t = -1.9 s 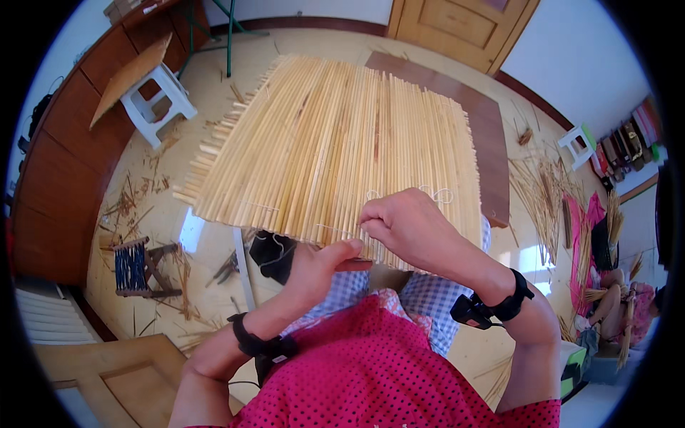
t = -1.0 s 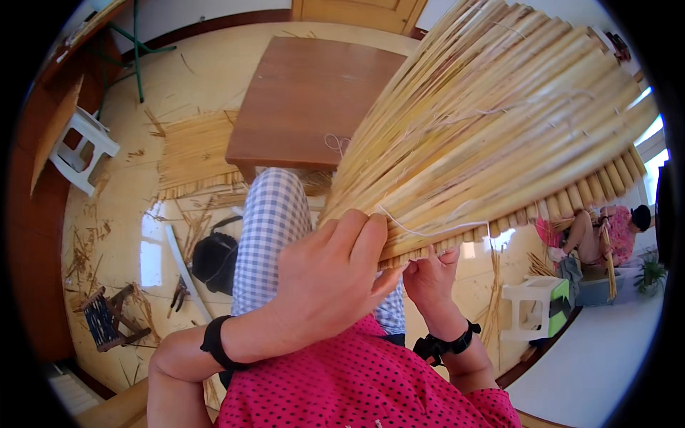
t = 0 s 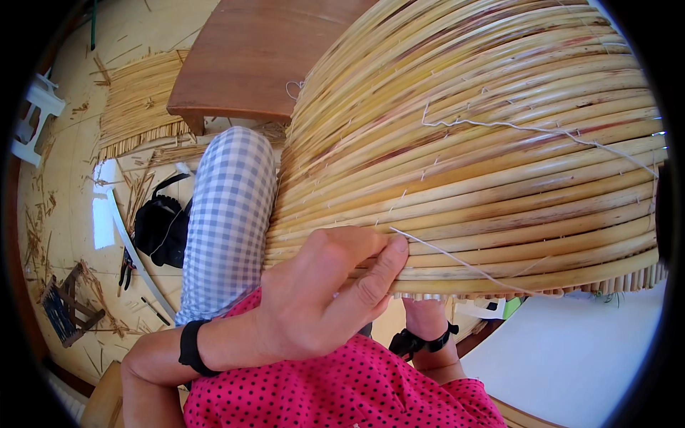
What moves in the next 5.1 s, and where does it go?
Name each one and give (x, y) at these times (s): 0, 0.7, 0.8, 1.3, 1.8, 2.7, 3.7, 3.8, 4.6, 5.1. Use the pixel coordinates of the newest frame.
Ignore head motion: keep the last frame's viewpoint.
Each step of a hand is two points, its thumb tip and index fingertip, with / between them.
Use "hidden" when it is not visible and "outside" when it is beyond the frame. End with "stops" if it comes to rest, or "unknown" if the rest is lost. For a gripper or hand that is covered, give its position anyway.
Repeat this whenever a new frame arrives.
woven reed mat: (466, 155) (463, 158) (465, 159) (460, 159) (460, 157) (191, 41) (268, 168) (274, 163) (258, 158) (261, 157)
white thread with needle: (449, 257) (458, 277) (460, 278) (454, 278) (455, 278) (326, 199) (326, 199) (326, 199) (321, 164) (315, 175)
left hand: (371, 284)/(396, 243) (370, 282)/(395, 245) (372, 283)/(397, 246) (371, 282)/(389, 247) (364, 285)/(387, 247) (264, 226)/(214, 162) (216, 272)/(244, 226) (212, 274)/(241, 234) (225, 277)/(221, 243) (220, 274)/(220, 243)
right hand: (402, 274)/(414, 259) (393, 271)/(415, 252) (395, 272)/(419, 253) (396, 275)/(428, 254) (399, 277)/(439, 253) (277, 235)/(287, 179) (376, 234)/(362, 218) (375, 238)/(362, 222) (264, 255)/(258, 238) (293, 233)/(275, 208)

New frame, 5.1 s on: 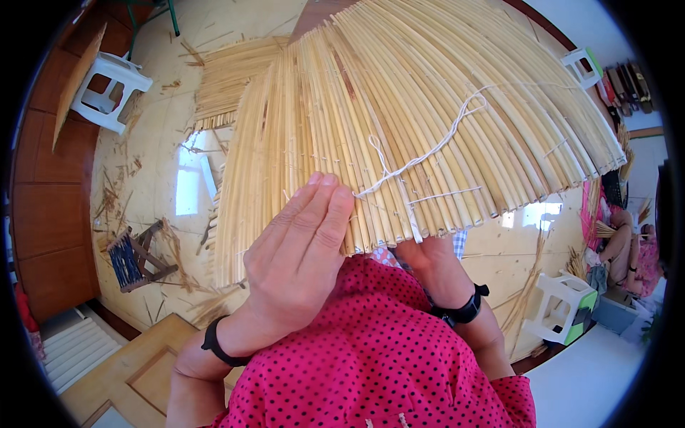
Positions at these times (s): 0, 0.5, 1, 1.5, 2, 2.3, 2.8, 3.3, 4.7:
woven reed mat: (391, 118) (391, 129) (389, 140) (383, 142) (383, 147) (408, 101) (243, 1) (229, 20) (238, 20)
white thread with needle: (428, 153) hidden hidden hidden hidden hidden (236, 135) (190, 89) (201, 80)
left hand: (332, 223)/(342, 191) (330, 226)/(343, 199) (348, 235)/(352, 213) (352, 239)/(354, 221) (336, 240)/(358, 219) (327, 224)/(336, 191) (158, 129)/(152, 111) (159, 111)/(157, 81) (173, 103)/(169, 71)
right hand: (402, 205)/(387, 180) (548, 199)/(544, 193) (417, 284)/(402, 268) (416, 291)/(408, 282) (414, 290)/(412, 284) (419, 208)/(412, 209) (269, 124)/(270, 126) (213, 107)/(201, 87) (231, 96)/(213, 81)

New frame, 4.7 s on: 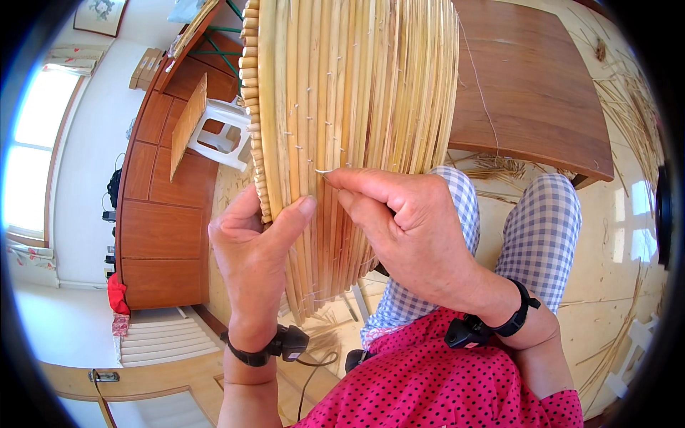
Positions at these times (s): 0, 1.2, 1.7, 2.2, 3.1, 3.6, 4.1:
woven reed mat: (345, 123) (527, 235) (494, 230) (474, 222) stops
left hand: (306, 198)/(296, 169) (440, 339)/(450, 328) (446, 337)/(451, 319) (451, 320)/(453, 312) stops
right hand: (353, 197)/(336, 180) (474, 317)/(469, 301) unknown

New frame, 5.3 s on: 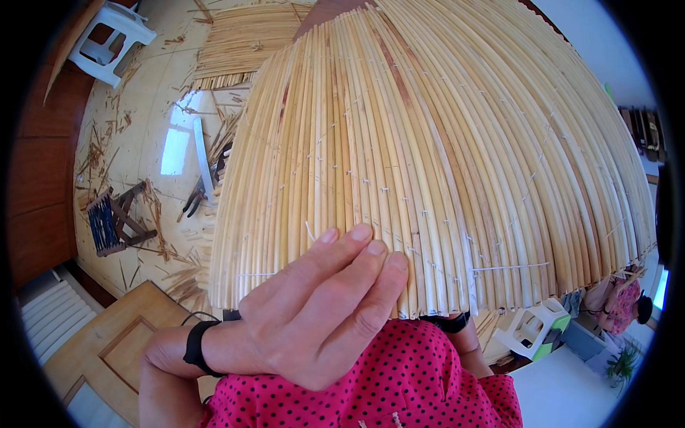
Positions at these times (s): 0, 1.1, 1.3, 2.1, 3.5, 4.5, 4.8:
woven reed mat: (420, 148) (421, 146) (417, 146) (393, 140) (400, 133) stops
white thread with needle: hidden hidden hidden hidden (477, 184) (398, 135) (397, 137)
left hand: (376, 277)/(391, 261) (382, 274)/(395, 261) (382, 272)/(393, 261) (378, 260)/(392, 239) (380, 216)/(382, 207) (318, 71)/(313, 27) (363, 201)/(355, 194)
right hand: (409, 259)/(399, 246) (410, 262)/(401, 248) (412, 265)/(403, 251) (414, 283)/(411, 271) (603, 127)/(592, 126) (449, 188)/(451, 189) (462, 185)/(458, 185)

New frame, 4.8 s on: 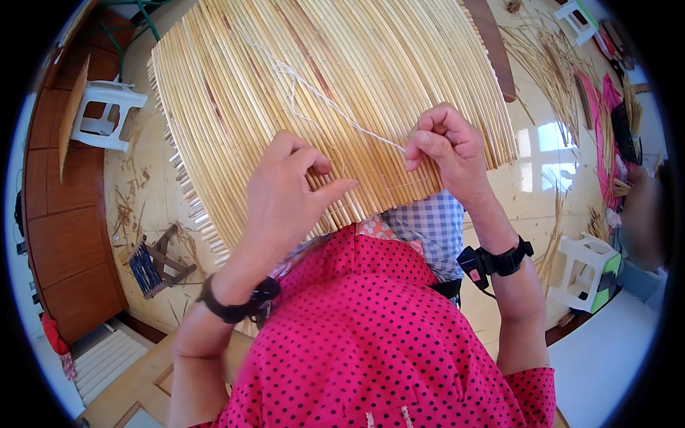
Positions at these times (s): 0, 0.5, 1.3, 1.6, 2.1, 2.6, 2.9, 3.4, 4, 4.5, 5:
woven reed mat: (326, 96) (326, 96) (326, 96) (326, 96) (326, 96) (326, 96) (326, 96) (312, 125) (306, 123) (293, 130) (298, 126)
white thread with needle: (337, 110) (311, 116) (303, 133) (354, 160) (455, 112) (424, 126) (367, 159) (357, 161) (364, 151) (356, 155) (364, 154)
left hand: (333, 178)/(322, 173) (335, 160)/(331, 166) (335, 165)/(334, 173) (333, 173)/(332, 177) (347, 185)/(343, 188) (345, 185)/(340, 187) (306, 244)/(301, 226) (323, 250)/(337, 258) (321, 217)/(324, 210) (317, 221)/(316, 209) (316, 223)/(314, 211)
right hand: (418, 131)/(417, 133) (376, 225)/(367, 211) (365, 231)/(357, 221) (422, 151)/(417, 159) unknown

